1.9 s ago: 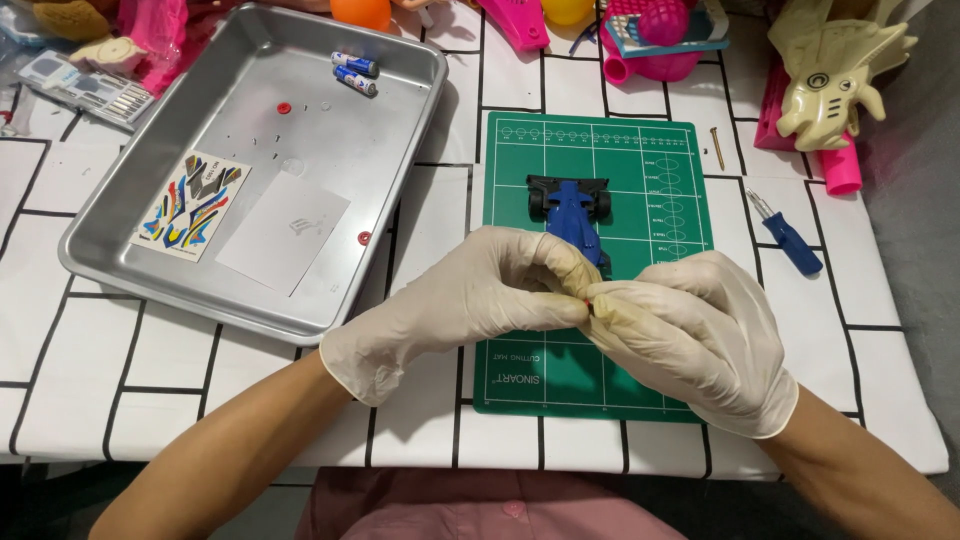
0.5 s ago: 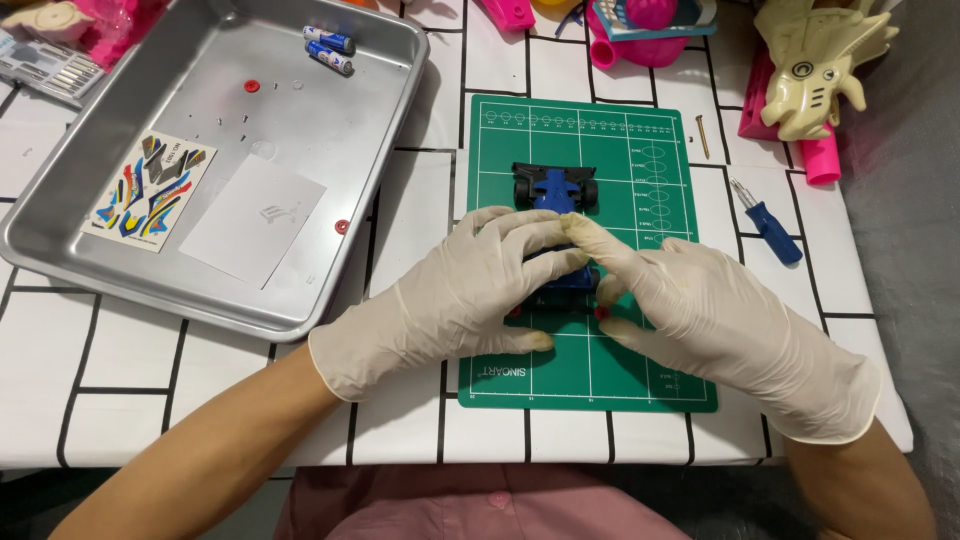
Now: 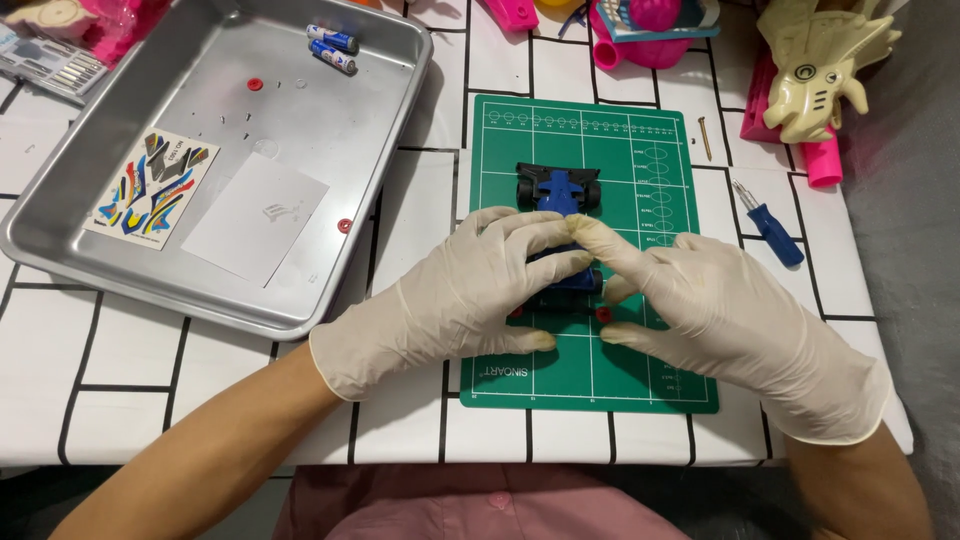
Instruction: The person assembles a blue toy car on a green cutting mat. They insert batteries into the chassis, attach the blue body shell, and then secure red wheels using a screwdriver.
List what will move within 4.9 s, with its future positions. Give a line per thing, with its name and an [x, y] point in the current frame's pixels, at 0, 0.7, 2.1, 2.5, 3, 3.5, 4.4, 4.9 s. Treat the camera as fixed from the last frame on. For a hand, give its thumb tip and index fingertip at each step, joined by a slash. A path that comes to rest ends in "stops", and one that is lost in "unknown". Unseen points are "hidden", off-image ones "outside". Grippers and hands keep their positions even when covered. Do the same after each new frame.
red roller wheel: [255, 84] [255, 84] hidden [573, 214] [597, 185] [618, 160] [602, 171] [601, 174]
left hand: [547, 349]/[587, 253] [536, 235]/[512, 230] [270, 79]/[250, 63] [578, 214]/[587, 206] [565, 207]/[569, 214] [554, 205]/[560, 170] [582, 318]/[583, 235] [588, 319]/[585, 237]
right hand: [607, 332]/[581, 222] [636, 255]/[631, 212] [648, 238]/[644, 200] [598, 222]/[656, 194] [566, 211]/[612, 148] [608, 169]/[675, 25] [605, 182]/[613, 81] [611, 188]/[608, 88]

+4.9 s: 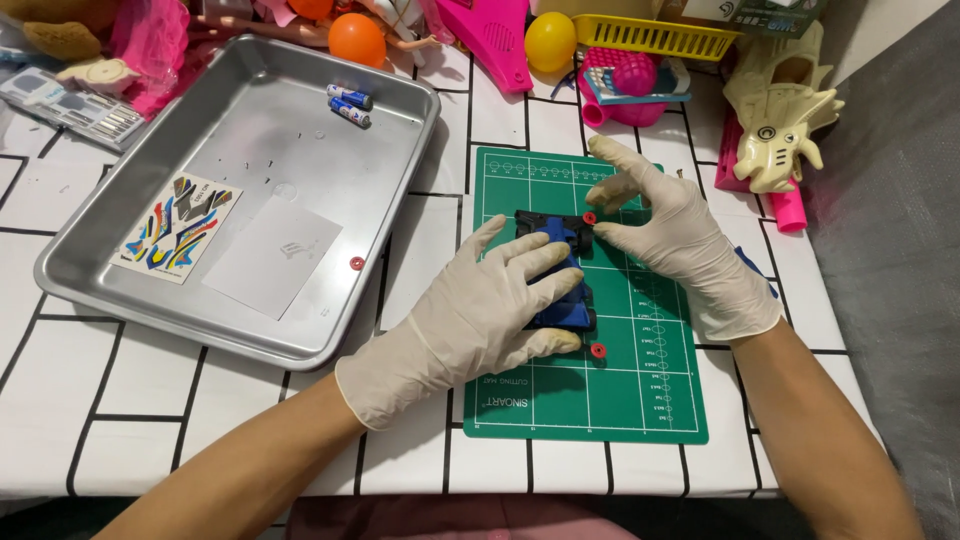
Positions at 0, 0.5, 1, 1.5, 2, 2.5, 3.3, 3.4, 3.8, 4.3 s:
red roller wheel: [357, 262] [357, 262] [357, 258] [382, 217] [542, 264] [538, 249] [517, 210] stops
left hand: [579, 347]/[575, 272] [340, 241]/[364, 227] [333, 261]/[363, 243] [379, 218]/[382, 193] [546, 256]/[535, 234] [534, 240]/[528, 217] [557, 359]/[567, 292] stops
right hand: [597, 229]/[592, 143] [631, 212]/[637, 143] [622, 213]/[623, 158] [608, 217]/[610, 169] [540, 261]/[558, 233] [543, 235]/[550, 201] [525, 216]/[492, 152] [525, 218]/[491, 155] [529, 217]/[486, 156] [534, 208]/[495, 156]

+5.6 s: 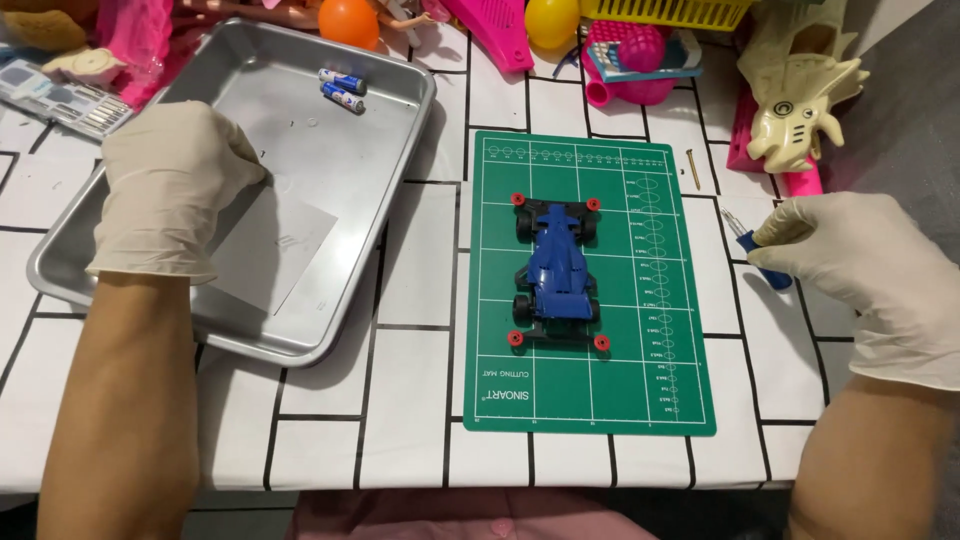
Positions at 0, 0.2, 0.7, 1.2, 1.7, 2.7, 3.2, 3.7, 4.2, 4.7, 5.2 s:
blue-handled screwdriver: [758, 252] [758, 251] [743, 216] [631, 263] [621, 267] [616, 273] [623, 288] [625, 283] [625, 281] [524, 322] [512, 325]
tiny screw: hidden hidden [450, 182] [537, 270] [544, 279] [541, 279] [547, 279] [544, 282] [540, 286] [510, 337] [507, 338]
left hand: [252, 175]/[252, 167] [256, 175]/[256, 162] [437, 190]/[431, 184] [529, 266]/[528, 259] [538, 276]/[533, 269] [538, 279]/[533, 269] [536, 279]/[534, 268] [541, 282]/[543, 267] [516, 280]/[519, 261] [485, 340]/[505, 309] [507, 368]/[504, 328]
right hand: [754, 256]/[760, 249] [766, 263]/[772, 245] [742, 237]/[727, 201] [652, 257]/[625, 241] [611, 269]/[594, 250] [605, 270]/[582, 265] [598, 309]/[639, 244] [621, 287]/[653, 248] [624, 280]/[651, 241] [549, 324]/[543, 297] [539, 327]/[534, 302]

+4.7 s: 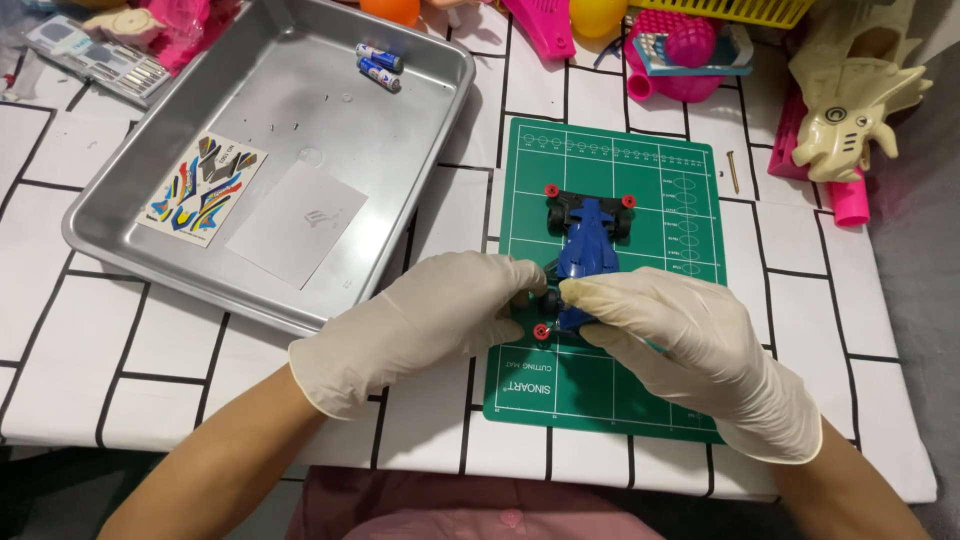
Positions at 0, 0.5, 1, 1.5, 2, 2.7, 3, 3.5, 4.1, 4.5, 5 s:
blue-handled screwdriver: [574, 316] [564, 319] [559, 321] [558, 320] [564, 317] [552, 326] [550, 332] [547, 331] hidden hidden hidden
left hand: [510, 332]/[531, 302] [529, 362]/[528, 321] [529, 356]/[527, 326] [530, 355]/[519, 328] [530, 352]/[521, 330] [528, 351]/[517, 330] [529, 344]/[512, 324] [526, 342]/[510, 328] [523, 344]/[513, 330] [522, 328]/[522, 326] [528, 327]/[533, 323]
right hand: [583, 320]/[582, 293] [571, 323]/[571, 297] [568, 322]/[568, 301] [566, 324]/[564, 300] [560, 328]/[569, 289] [581, 313]/[558, 299] [572, 323]/[542, 310] [560, 313]/[541, 309] [551, 334]/[532, 328] [557, 344]/[531, 337] [551, 329]/[530, 326]

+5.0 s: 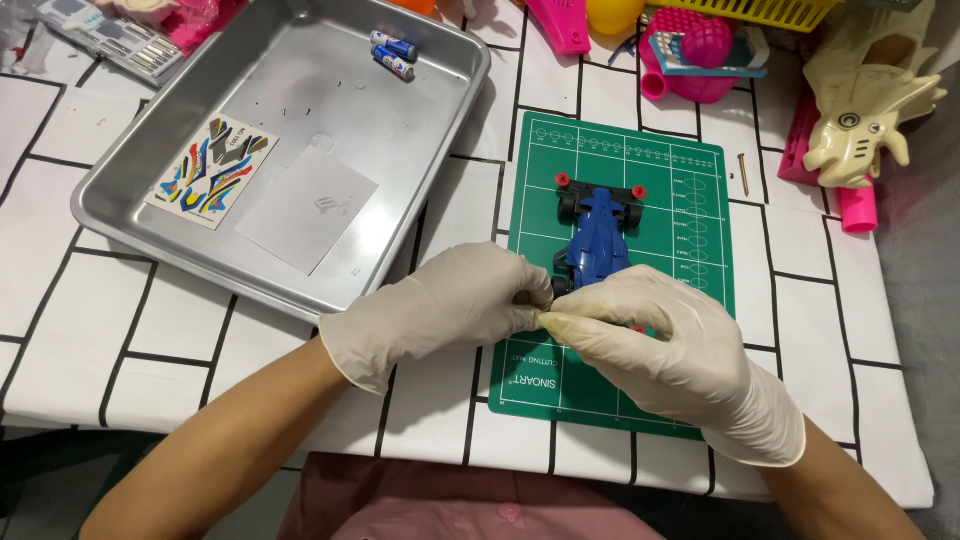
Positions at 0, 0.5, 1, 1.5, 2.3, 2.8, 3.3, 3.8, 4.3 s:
blue-handled screwdriver: hidden hidden hidden [572, 325] [731, 214] [750, 199] [745, 218] [692, 258] [682, 268]
tiny screw: hidden hidden hidden hidden hidden hidden [514, 165] [594, 278] [598, 281]
left hand: [538, 322]/[542, 318] [539, 323]/[541, 316] [544, 323]/[541, 316] [549, 322]/[539, 321] [303, 66]/[301, 54] [294, 107]/[301, 99] [495, 173]/[495, 169] [564, 280]/[588, 271] [573, 280]/[592, 278]
right hand: [566, 323]/[547, 319] [564, 325]/[545, 314] [570, 320]/[555, 314] [574, 331]/[581, 305] [759, 199]/[781, 166] [779, 180]/[812, 147] [776, 208]/[803, 174] [723, 270]/[739, 218] [705, 284]/[728, 233]

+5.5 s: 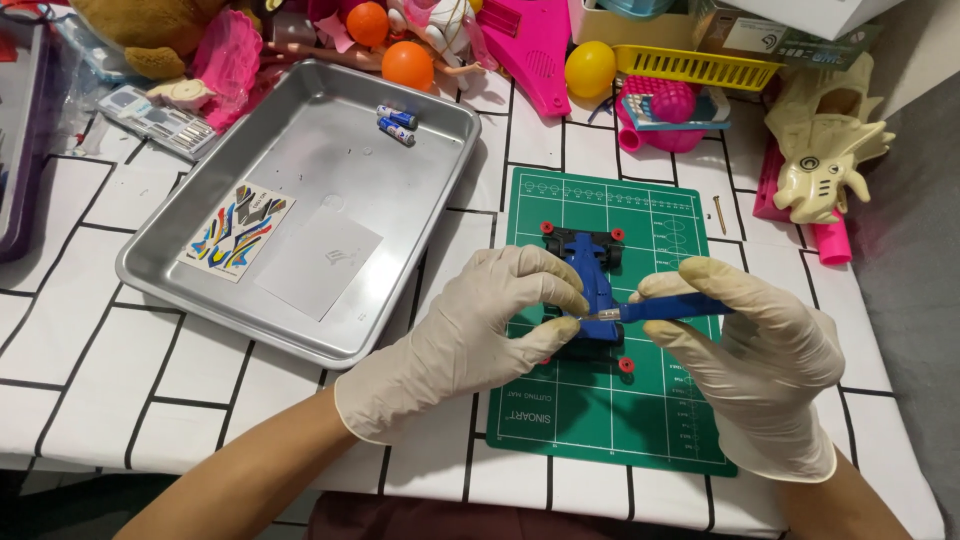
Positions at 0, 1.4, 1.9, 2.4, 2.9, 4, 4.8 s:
blue-handled screwdriver: [657, 309] [667, 340] [667, 342] [667, 344] [669, 344] [699, 333] [702, 333]
tiny screw: [582, 318] [629, 360] stops
left hand: [575, 326]/[583, 313] [596, 371]/[616, 302] [597, 372]/[615, 302] [613, 364]/[641, 319] [639, 352]/[628, 336] [650, 384]/[629, 344] [644, 353]/[618, 354]
right hand: [641, 324]/[698, 267] [670, 349]/[672, 305] [668, 353]/[673, 308] [667, 359]/[672, 311] [687, 346]/[675, 306] [718, 325]/[742, 285] [723, 332]/[748, 293]

